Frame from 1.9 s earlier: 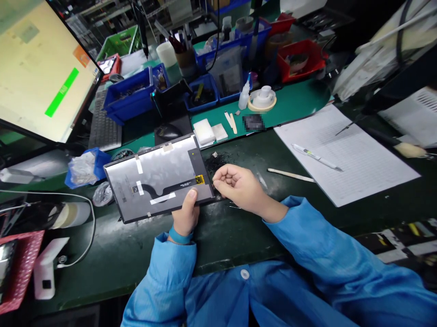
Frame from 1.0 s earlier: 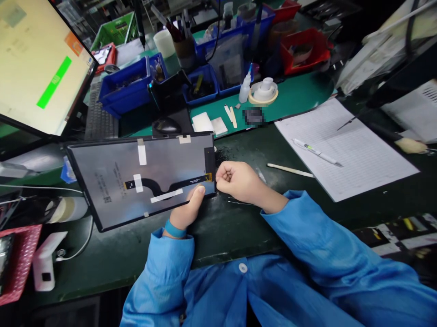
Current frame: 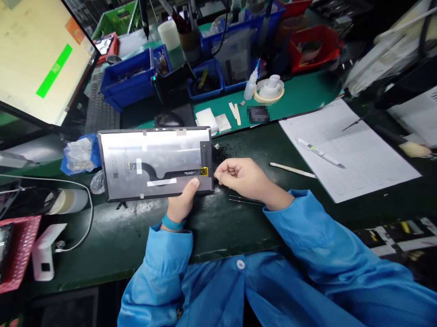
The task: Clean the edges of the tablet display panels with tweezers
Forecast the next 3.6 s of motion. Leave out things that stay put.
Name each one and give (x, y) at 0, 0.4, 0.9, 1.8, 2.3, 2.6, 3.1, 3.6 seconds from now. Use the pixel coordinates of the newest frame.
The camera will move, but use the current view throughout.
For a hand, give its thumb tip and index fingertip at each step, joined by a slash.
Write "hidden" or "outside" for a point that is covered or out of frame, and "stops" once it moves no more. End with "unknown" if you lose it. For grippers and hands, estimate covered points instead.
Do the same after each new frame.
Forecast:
tablet display panel: (157, 163) (155, 166) (165, 165) (165, 161) (170, 165) (173, 167) (163, 161) (162, 163)
left hand: (195, 179)/(194, 174) (203, 182)/(202, 180) (207, 185)/(213, 185) (198, 179)/(196, 176) unknown
right hand: (217, 178)/(216, 179) (220, 181)/(220, 181) (222, 183)/(222, 184) (223, 178)/(220, 178) (201, 188)/(198, 184) (192, 182)/(185, 158) (213, 175)/(216, 180) (223, 174)/(224, 179)

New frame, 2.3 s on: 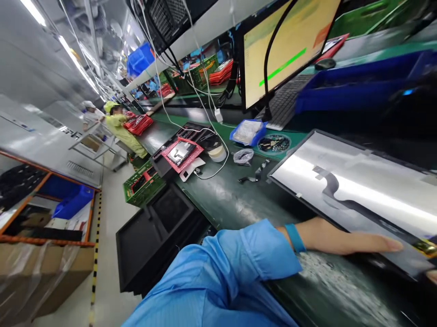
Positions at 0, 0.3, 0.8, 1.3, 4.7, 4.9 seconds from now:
tablet display panel: (361, 191) (363, 195) (353, 181) (355, 183) (339, 183) (331, 182)
right hand: (407, 254)/outside (389, 233)/(402, 201) outside outside outside outside

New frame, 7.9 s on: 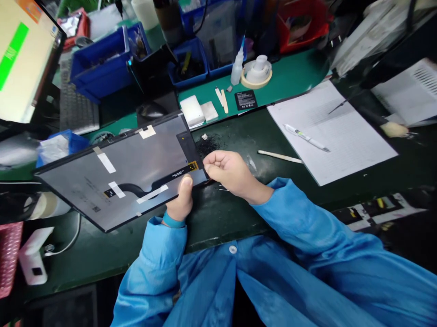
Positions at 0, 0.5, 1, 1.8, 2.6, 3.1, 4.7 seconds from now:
tablet display panel: (133, 171) (133, 172) (138, 174) (145, 173) (135, 172) (139, 165) (135, 166)
left hand: (187, 178)/(185, 172) (187, 178)/(188, 171) (188, 178)/(192, 174) (190, 177)/(195, 173) (188, 176)/(191, 173) (183, 175)/(186, 169) (178, 170)/(187, 167)

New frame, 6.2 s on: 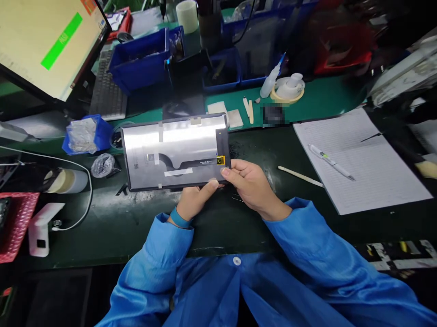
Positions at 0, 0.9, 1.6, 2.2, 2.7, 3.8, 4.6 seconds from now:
tablet display panel: (176, 153) (186, 147) (187, 146) (188, 142) (188, 140) (183, 148) (186, 150)

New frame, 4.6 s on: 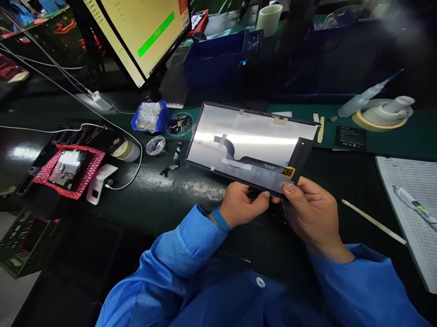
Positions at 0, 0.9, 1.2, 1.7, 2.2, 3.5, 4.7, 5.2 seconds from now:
tablet display panel: (247, 150) (247, 148) (247, 148) (255, 143) (260, 217) (261, 210) (267, 211) (267, 209)
left hand: (271, 195)/(277, 197) (278, 192)/(279, 195) (275, 191)/(277, 195) (270, 189)/(274, 189) (247, 159)/(254, 173) (245, 180)/(241, 182) (257, 184)/(260, 166) (255, 184)/(261, 166)
right hand: (282, 186)/(277, 181) (288, 183)/(276, 183) (287, 184)/(278, 181) (300, 177)/(288, 181) (319, 177)/(313, 194) (303, 190)/(305, 199) (308, 191)/(308, 200) (313, 194)/(315, 202)

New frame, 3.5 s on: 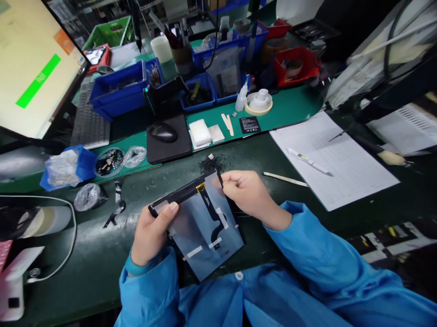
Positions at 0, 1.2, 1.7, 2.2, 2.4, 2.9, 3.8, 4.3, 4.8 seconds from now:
left hand: (175, 204)/(179, 203) (178, 207)/(181, 185) (178, 207)/(181, 185) (178, 206)/(181, 185) (178, 206)/(180, 185) (179, 206)/(180, 185) (175, 205)/(178, 183) (178, 203)/(180, 182) (178, 204)/(181, 182)
right hand: (225, 188)/(229, 195) (228, 188)/(231, 195) (232, 188)/(235, 194) (232, 188)/(237, 195) (231, 187)/(232, 194) (231, 187)/(229, 194) (228, 186)/(218, 189) (229, 185)/(225, 190) (228, 185)/(221, 189)

